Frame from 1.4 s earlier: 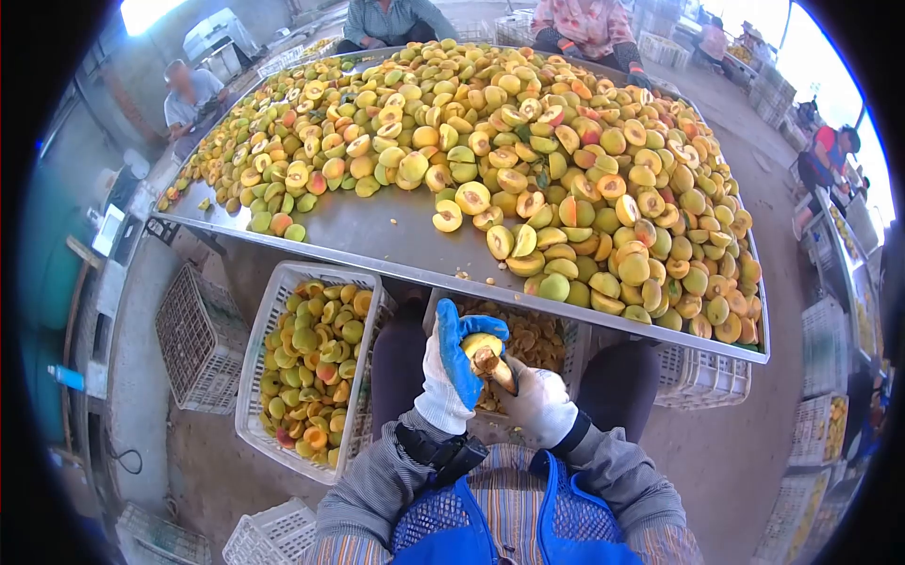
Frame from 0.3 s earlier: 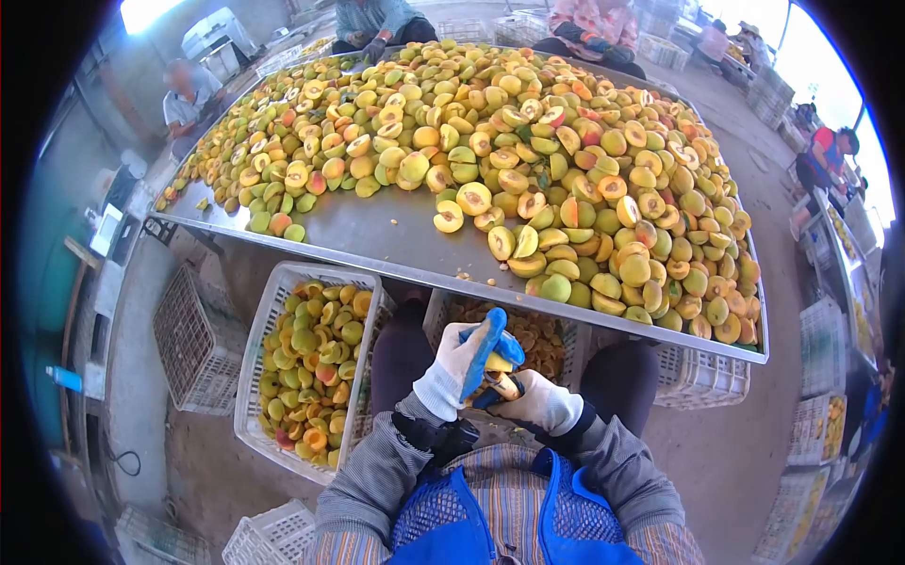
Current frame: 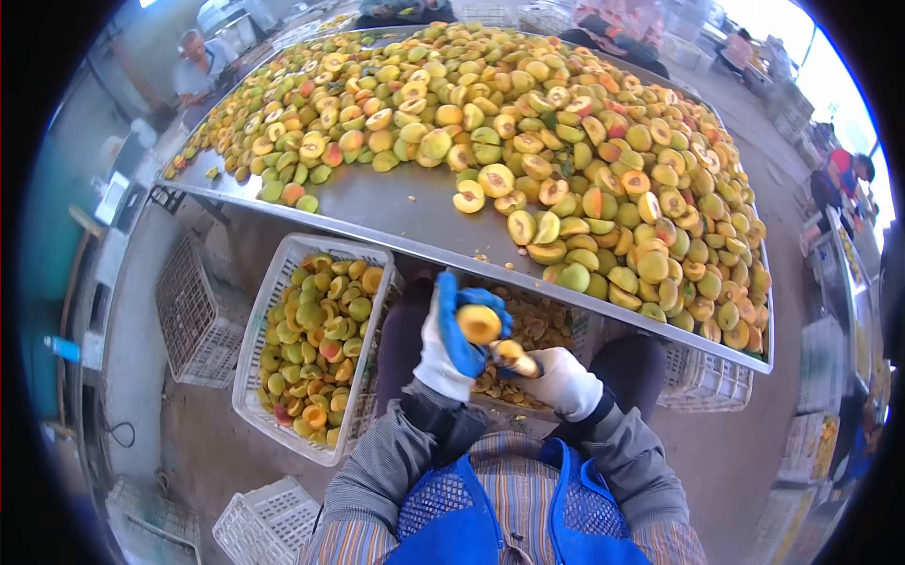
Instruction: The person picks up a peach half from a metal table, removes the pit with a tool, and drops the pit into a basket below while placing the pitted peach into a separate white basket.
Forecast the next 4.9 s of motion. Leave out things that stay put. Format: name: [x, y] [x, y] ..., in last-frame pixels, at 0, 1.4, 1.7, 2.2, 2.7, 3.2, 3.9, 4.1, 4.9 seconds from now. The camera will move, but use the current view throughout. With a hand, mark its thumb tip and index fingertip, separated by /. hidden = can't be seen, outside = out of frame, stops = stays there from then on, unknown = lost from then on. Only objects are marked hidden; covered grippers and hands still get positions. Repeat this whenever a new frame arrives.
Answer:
wooden-handled pitting tool: [516, 359] hidden hidden [682, 406] [671, 345] [563, 377] [534, 376] [537, 379] [524, 343]
yellow peach half: [468, 196] [468, 196] [468, 196] [468, 196] [468, 196] [468, 196] [468, 196] [468, 196] [501, 306]
left hand: [451, 307]/[473, 291] [348, 378]/[360, 385] [353, 373]/[364, 381] [331, 393]/[345, 400] [332, 397]/[340, 402] [314, 324]/[291, 302] [348, 306]/[334, 288] [441, 206]/[430, 172] [495, 284]/[513, 283]
right hand: [512, 382]/[516, 370] [359, 539]/[356, 506] [397, 540]/[393, 507] [706, 429]/[719, 392] [671, 365]/[686, 325] [554, 391]/[560, 364] [525, 392]/[540, 356] [529, 394]/[540, 367] [519, 364]/[528, 333]

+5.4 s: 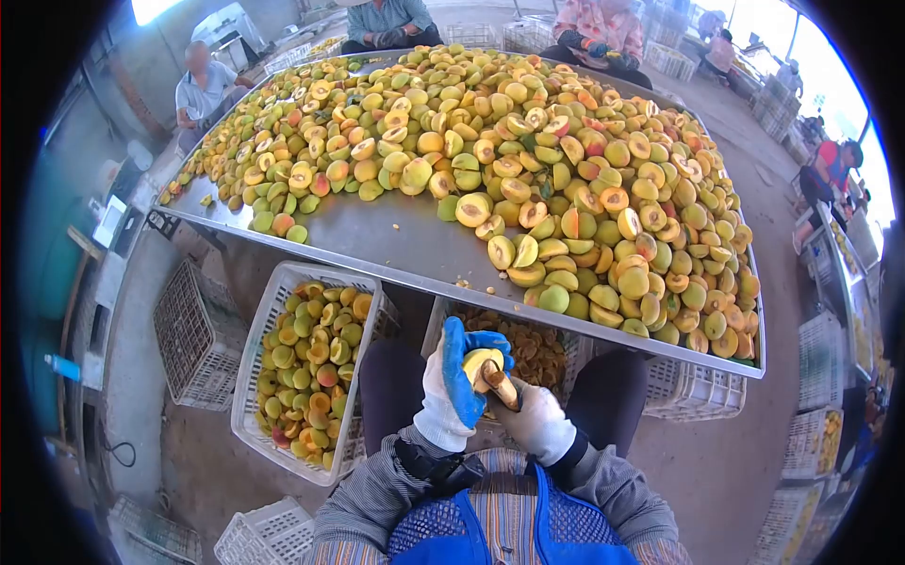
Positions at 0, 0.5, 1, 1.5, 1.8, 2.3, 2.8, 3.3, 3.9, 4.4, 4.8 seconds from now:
wooden-handled pitting tool: [499, 383] [496, 399] [507, 421] [506, 414] [504, 403] [491, 365] [504, 370] [528, 371] [532, 364] [516, 369] [511, 378]
yellow peach half: [481, 367] [491, 376] [494, 407] [498, 394] [500, 376] [440, 332] [457, 343] hidden hidden hidden hidden
yellow peach half: [501, 251] [501, 251] [501, 251] [501, 251] [501, 251] [501, 251] [501, 251] [501, 251] [472, 264] [501, 346] [498, 366]
left hand: [468, 341]/[489, 333] [465, 335]/[502, 355] [510, 369]/[517, 399] [488, 352]/[515, 379] [478, 330]/[514, 358] [405, 295]/[446, 309] [426, 302]/[465, 319] [358, 317]/[332, 298] [478, 257]/[482, 254] [503, 340]/[510, 324] [489, 344]/[506, 346]
right hand: [492, 402]/[500, 379] [486, 413]/[487, 401] [489, 449]/[484, 436] [491, 443]/[492, 433] [497, 422]/[503, 413] [490, 381]/[497, 357] [508, 387]/[514, 370] [532, 389]/[541, 378] [527, 380]/[536, 354] [510, 390]/[526, 356] [513, 393]/[513, 367]

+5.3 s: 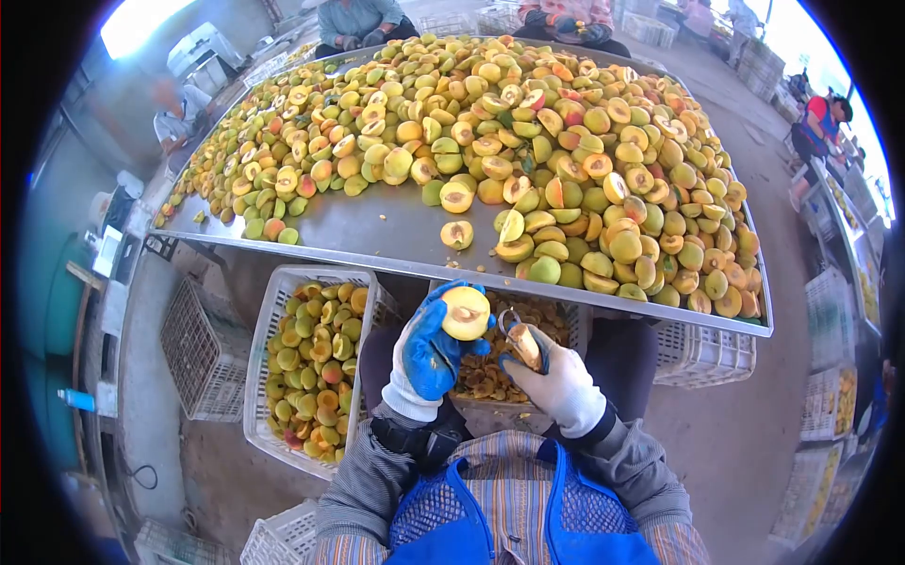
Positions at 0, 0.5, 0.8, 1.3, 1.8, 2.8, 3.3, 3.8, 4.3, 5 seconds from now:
wooden-handled pitting tool: [522, 342] [506, 356] [505, 368] [504, 377] [506, 384] [506, 371] [520, 334] [522, 326] [512, 360] [502, 369]
yellow peach half: [464, 312] [482, 336] [482, 350] [491, 353] [494, 357] hidden hidden hidden hidden hidden
yellow peach half: [457, 234] [457, 234] [457, 234] [457, 234] [457, 234] [470, 246] [475, 324] [497, 363] [479, 344] [481, 354]
left hand: [432, 300]/[464, 294] [447, 310]/[481, 301] [439, 312]/[489, 325] [475, 307]/[503, 341] [466, 301]/[497, 347] [470, 253]/[461, 227] [464, 305]/[485, 293] [485, 336]/[506, 324] [480, 327]/[492, 313] [459, 321]/[492, 325]
right hand: [511, 364]/[521, 331] [498, 376]/[511, 346] [496, 387]/[507, 364] [494, 394]/[503, 384] [486, 409]/[482, 396] [515, 386]/[517, 366] [512, 349]/[524, 318] [508, 346]/[522, 305] [508, 385]/[520, 343] [487, 395]/[502, 361]

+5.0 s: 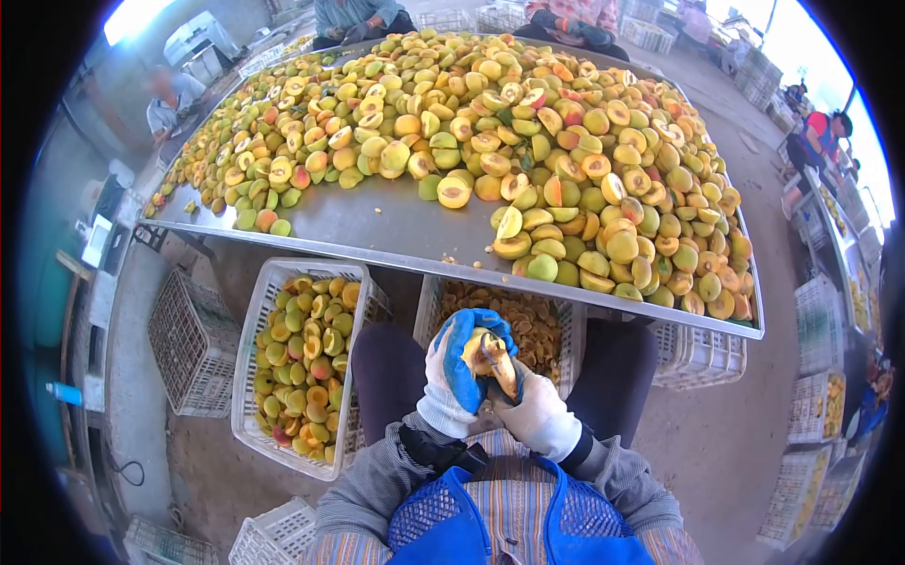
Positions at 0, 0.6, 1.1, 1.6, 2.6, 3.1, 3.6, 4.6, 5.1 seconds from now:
wooden-handled pitting tool: [501, 366] [499, 384] [508, 392] [515, 356] [516, 323] [509, 339] [506, 367] [510, 358] [500, 360]
yellow peach half: [482, 350] [488, 354] [493, 366] [326, 304] hidden hidden hidden hidden hidden
large yellow peach half: [454, 191] [454, 191] [454, 191] [454, 191] [458, 258] [486, 317] [497, 341] hidden hidden
left hand: [459, 317]/[493, 322] [466, 302]/[508, 336] [502, 331]/[515, 360] [342, 303]/[319, 295] [425, 222]/[459, 226] [500, 304]/[500, 287] [476, 299]/[507, 320] [302, 277]/[293, 277] [445, 197]/[440, 176]
right hand: [486, 392]/[499, 358] [489, 407]/[491, 381] [492, 421]/[486, 405] [514, 368]/[519, 349] [507, 342]/[511, 312] [502, 362]/[513, 330] [492, 395]/[494, 386] [504, 375]/[509, 361] [498, 371]/[504, 357]

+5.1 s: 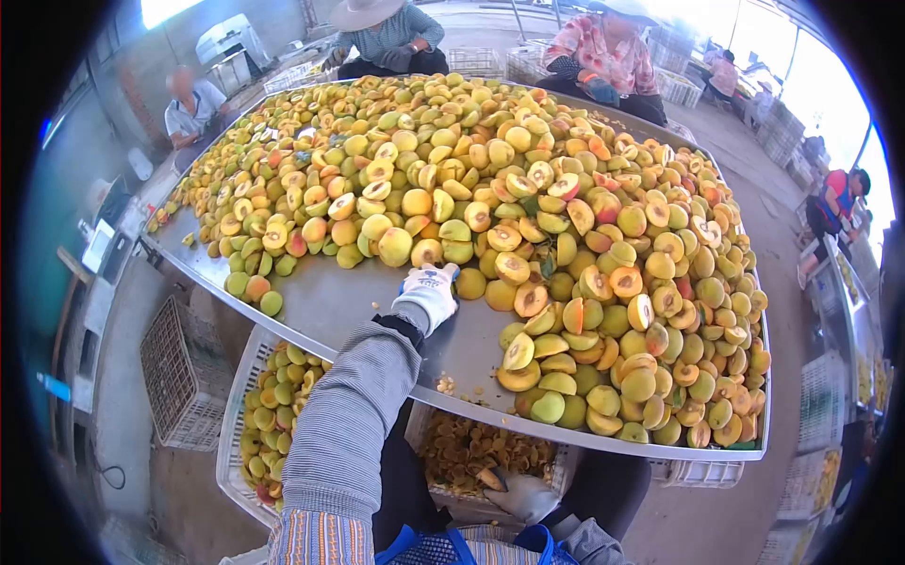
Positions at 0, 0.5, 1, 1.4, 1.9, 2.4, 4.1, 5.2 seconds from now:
wooden-handled pitting tool: [491, 479] [498, 485] [500, 508] [494, 504] [487, 505] [489, 511] hidden hidden
green-skinned peach half: [440, 278] [431, 412] [468, 502] [465, 502] [468, 500] [477, 506] hidden hidden
left hand: [450, 302]/[448, 273] [408, 386]/[446, 384] [439, 497]/[485, 467] [448, 483]/[481, 476] [484, 500]/[482, 486] [469, 485]/[491, 486] unknown
right hand: [486, 493]/[495, 473] [488, 502]/[500, 468] [487, 529]/[504, 492] [483, 528]/[492, 500] [481, 526]/[484, 506] [473, 527]/[476, 517] unknown

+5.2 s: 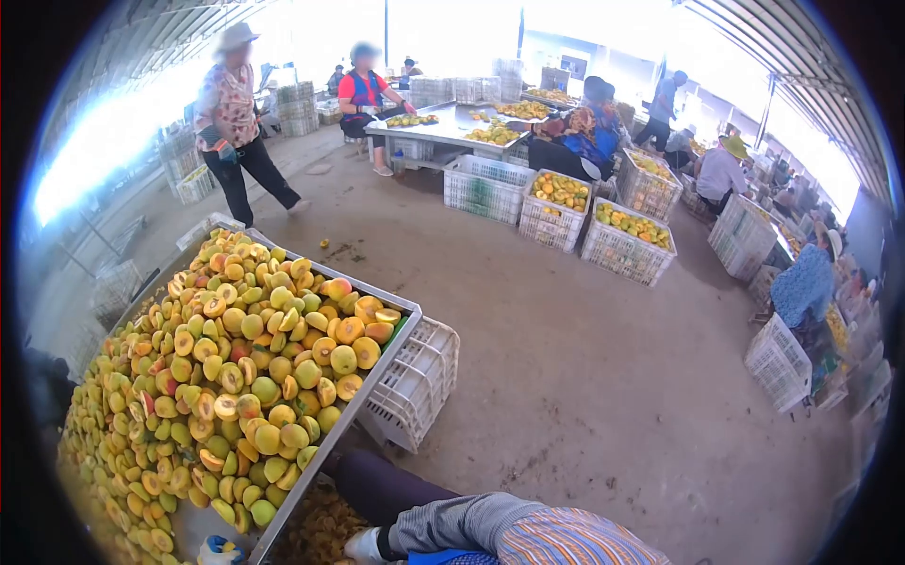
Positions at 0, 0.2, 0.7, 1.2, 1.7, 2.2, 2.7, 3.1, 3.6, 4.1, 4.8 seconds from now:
wooden-handled pitting tool: hidden [335, 558] outside outside outside outside outside outside [258, 507] [307, 443] [316, 480]
yellow peach half: [218, 545] [204, 562] outside outside outside outside hidden hidden hidden hidden hidden
yellow peach half with stem: hidden hidden hidden hidden hidden hidden hidden [167, 563] [165, 510] [251, 459] [261, 430]
left hand: [232, 548]/[220, 541] [189, 560]/[197, 555] outside outside outside outside outside [215, 558]/[190, 546] [248, 547]/[220, 527] [284, 495]/[276, 477] [306, 479]/[299, 479]
right hand: outside/[359, 560] outside/[349, 556] outside/[291, 564] outside outside outside outside outside [256, 531]/[257, 530] [291, 466]/[282, 464] [316, 480]/[294, 461]

